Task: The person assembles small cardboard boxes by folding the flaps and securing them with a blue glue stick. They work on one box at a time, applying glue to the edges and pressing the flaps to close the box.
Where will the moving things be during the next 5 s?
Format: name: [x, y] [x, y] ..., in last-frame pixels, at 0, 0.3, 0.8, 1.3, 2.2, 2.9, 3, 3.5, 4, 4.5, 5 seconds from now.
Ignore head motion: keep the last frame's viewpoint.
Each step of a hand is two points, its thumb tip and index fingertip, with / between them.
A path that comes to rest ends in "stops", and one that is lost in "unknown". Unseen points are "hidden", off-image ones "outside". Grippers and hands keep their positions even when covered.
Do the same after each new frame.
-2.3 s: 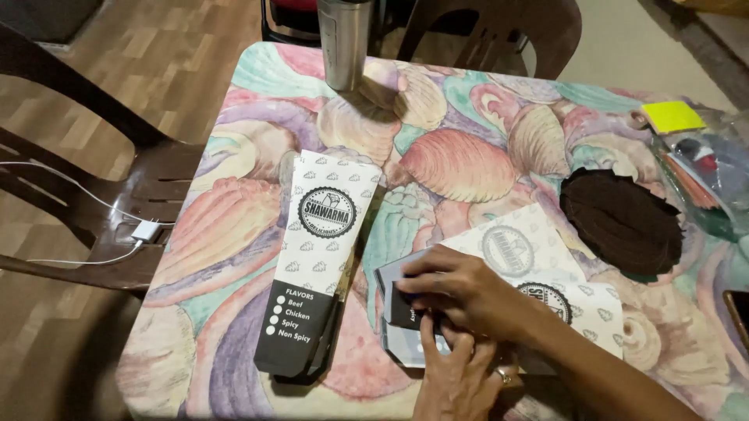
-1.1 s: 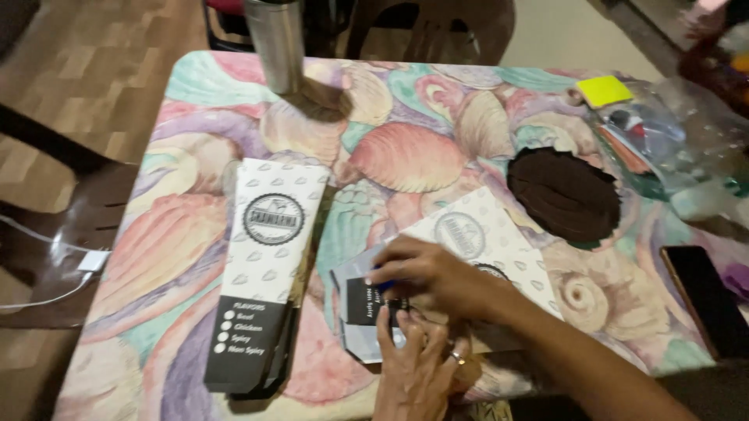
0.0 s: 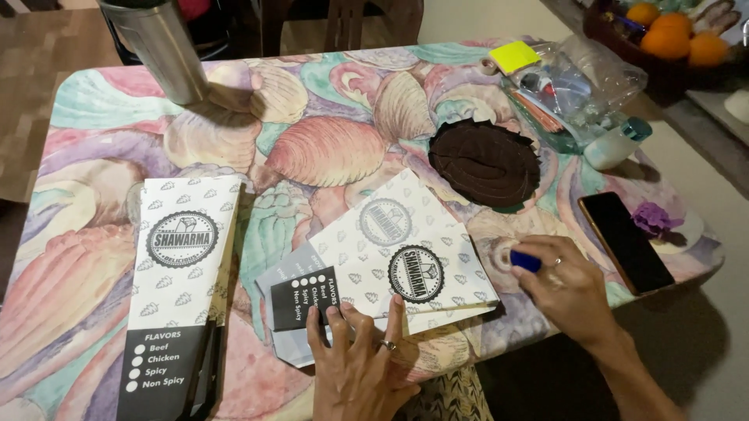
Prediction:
small blue-capped glue container: [523, 261] [529, 261] [529, 261] [529, 261] [529, 261] [529, 261] [529, 261] [499, 250] [329, 269] [443, 226] [222, 314]
black-and-white shawarma box: [386, 284] [388, 285] [386, 288] [386, 290] [386, 291] [383, 289] [381, 288] [380, 285] [367, 287] [371, 282] [375, 285]
left hand: [427, 391]/[396, 297] [438, 397]/[396, 299] [388, 327]/[391, 310] [379, 331]/[393, 313] [394, 328]/[400, 320] [406, 331]/[409, 310] [406, 349]/[403, 323] [419, 354]/[415, 308] [416, 325]/[411, 309] [415, 323]/[406, 307] [424, 332]/[423, 324]
right hand: [515, 273]/[517, 248] [504, 291]/[499, 276] [485, 324]/[474, 309] [485, 319]/[483, 304] [501, 326]/[482, 315] [481, 311]/[480, 300] [478, 307]/[481, 299] [500, 262]/[489, 240] [345, 289]/[330, 271] [456, 247]/[445, 227] [256, 325]/[234, 317]

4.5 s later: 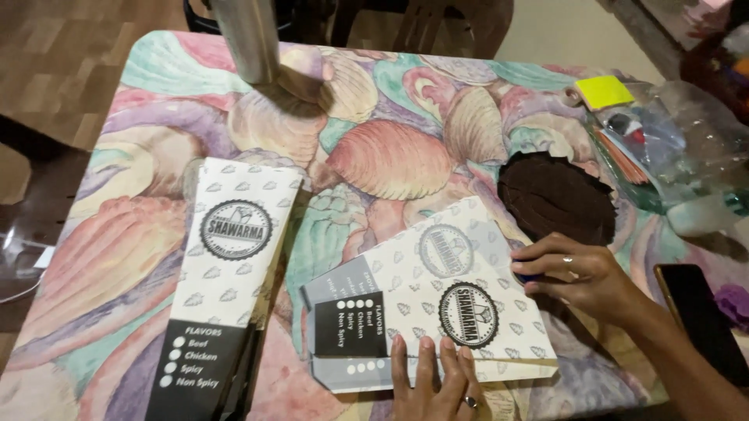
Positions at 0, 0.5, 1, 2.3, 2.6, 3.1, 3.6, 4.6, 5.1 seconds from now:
small blue-capped glue container: [530, 277] [305, 331] [561, 281] [579, 301] stops
black-and-white shawarma box: [435, 320] [433, 320] [438, 329] [235, 269] [237, 268] [238, 270] [232, 288] stops
black-and-white shawarma box: [424, 257] [424, 257] [424, 257] [424, 257] [424, 257] [424, 257] [437, 305] stops
left hand: [475, 375]/[466, 353] [477, 382]/[475, 372] [474, 384]/[466, 353] [279, 282]/[210, 264] [278, 284]/[225, 275] [278, 292]/[229, 282] [394, 392]/[396, 364] [404, 389]/[403, 384] [386, 401]/[392, 393]
right hand: [524, 294]/[517, 270] [306, 342]/[286, 330] [551, 291]/[546, 271] [570, 312]/[569, 287] [569, 320]/[604, 270] [467, 403]/[465, 379] [477, 409]/[477, 389] [481, 393]/[483, 386] [422, 391]/[425, 381]

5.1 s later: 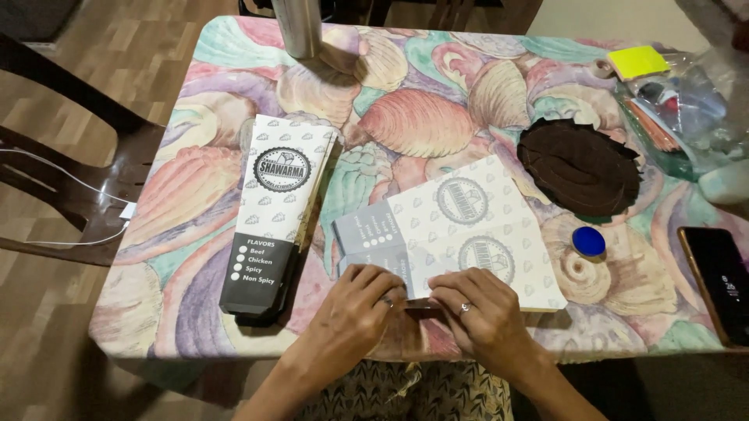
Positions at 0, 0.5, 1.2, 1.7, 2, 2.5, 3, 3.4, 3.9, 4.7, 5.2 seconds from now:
left hand: [396, 308]/[402, 299] [381, 304]/[373, 296] [367, 288]/[352, 294] [358, 282]/[344, 289] [389, 317]/[385, 302] [418, 323]/[419, 287] [416, 318]/[447, 284] [461, 339]/[467, 285] [465, 348]/[470, 281] [466, 342]/[466, 281] [459, 345]/[462, 279]
right hand: [429, 303]/[430, 292] [416, 317]/[417, 297] [415, 292]/[426, 292] [415, 294]/[427, 292] [416, 294]/[434, 291] [456, 293]/[463, 290] [460, 294]/[468, 292] [483, 295]/[489, 289] [501, 293]/[510, 289] [533, 285]/[544, 278] [579, 245]/[594, 239]

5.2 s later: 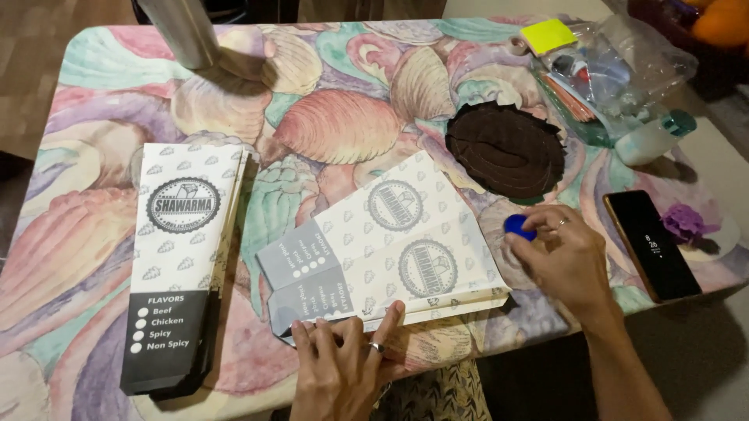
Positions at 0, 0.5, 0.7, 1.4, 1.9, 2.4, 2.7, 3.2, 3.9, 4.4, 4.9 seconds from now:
small blue-capped glue container: [518, 228] [472, 304] [489, 302] [411, 324] [413, 316] [407, 322] [402, 331] [366, 327] [301, 324] [259, 321] [282, 323]
black-and-white shawarma box: [384, 251] [381, 253] [381, 256] [379, 253] [382, 251] [378, 252] [373, 257] [362, 262] [372, 256] stops
left hand: [409, 368]/[398, 302] [381, 346]/[391, 304] [370, 350]/[392, 307] [388, 346]/[389, 298] [367, 341]/[389, 297] [409, 360]/[381, 304] [393, 375]/[344, 327] [387, 381]/[343, 322] [394, 332]/[372, 319] [279, 330]/[260, 318] [326, 334]/[288, 324]
right hand: [512, 240]/[525, 232] [472, 325]/[458, 284] [486, 321]/[476, 282] [405, 339]/[396, 300] [408, 333]/[398, 296] [402, 341]/[389, 300] [398, 351]/[384, 315] [366, 344]/[345, 292] [402, 336]/[395, 321] stops

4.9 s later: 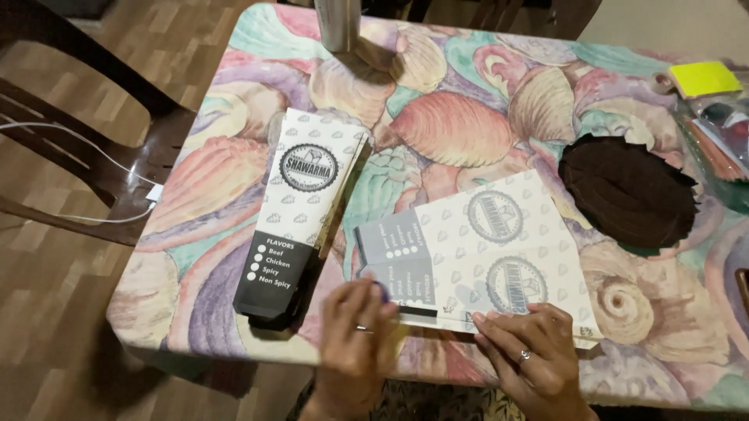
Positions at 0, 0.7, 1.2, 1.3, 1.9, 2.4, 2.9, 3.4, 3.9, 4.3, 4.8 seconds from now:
small blue-capped glue container: [378, 291] [355, 291] [337, 293] stops
black-and-white shawarma box: [474, 256] [478, 257] [479, 263] [480, 264] [482, 267] [487, 259] [484, 251] [472, 261] [483, 272] [481, 274] [481, 278]
left hand: [409, 315]/[388, 292] [363, 300]/[353, 284] [397, 329]/[392, 326] [386, 329]/[390, 329] [446, 367]/[451, 345] [459, 349]/[445, 317] [478, 348]/[453, 292] [472, 349]/[446, 291] [455, 330]/[445, 305] [404, 295]/[406, 284] [402, 300]/[405, 288]
right hand: [476, 335]/[478, 319] [478, 335]/[482, 316] [481, 337]/[481, 318] [481, 337]/[481, 319] [480, 333]/[481, 322] [482, 324]/[472, 305] [475, 195]/[471, 191] [497, 227]/[494, 233] [467, 313]/[465, 296] [468, 316]/[465, 301] [492, 327]/[492, 313]

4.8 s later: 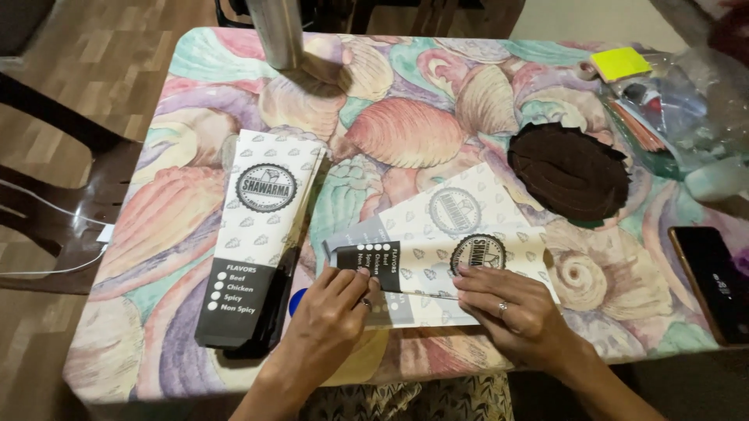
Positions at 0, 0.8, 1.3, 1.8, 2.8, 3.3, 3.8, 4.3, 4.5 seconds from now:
left hand: [371, 300]/[372, 288] [358, 295]/[377, 279] [366, 299]/[374, 277] [383, 316]/[380, 306] [394, 301]/[400, 289] [403, 308]/[408, 287] [423, 309]/[428, 293] [466, 336]/[444, 276] [448, 324]/[459, 283]
right hand: [459, 311]/[456, 297] [538, 308]/[539, 296] [538, 315]/[537, 304] [533, 311]/[531, 301] [518, 309]/[513, 298] [493, 307]/[489, 295] [502, 305]/[487, 294] [555, 343]/[521, 306] [538, 304]/[521, 295]

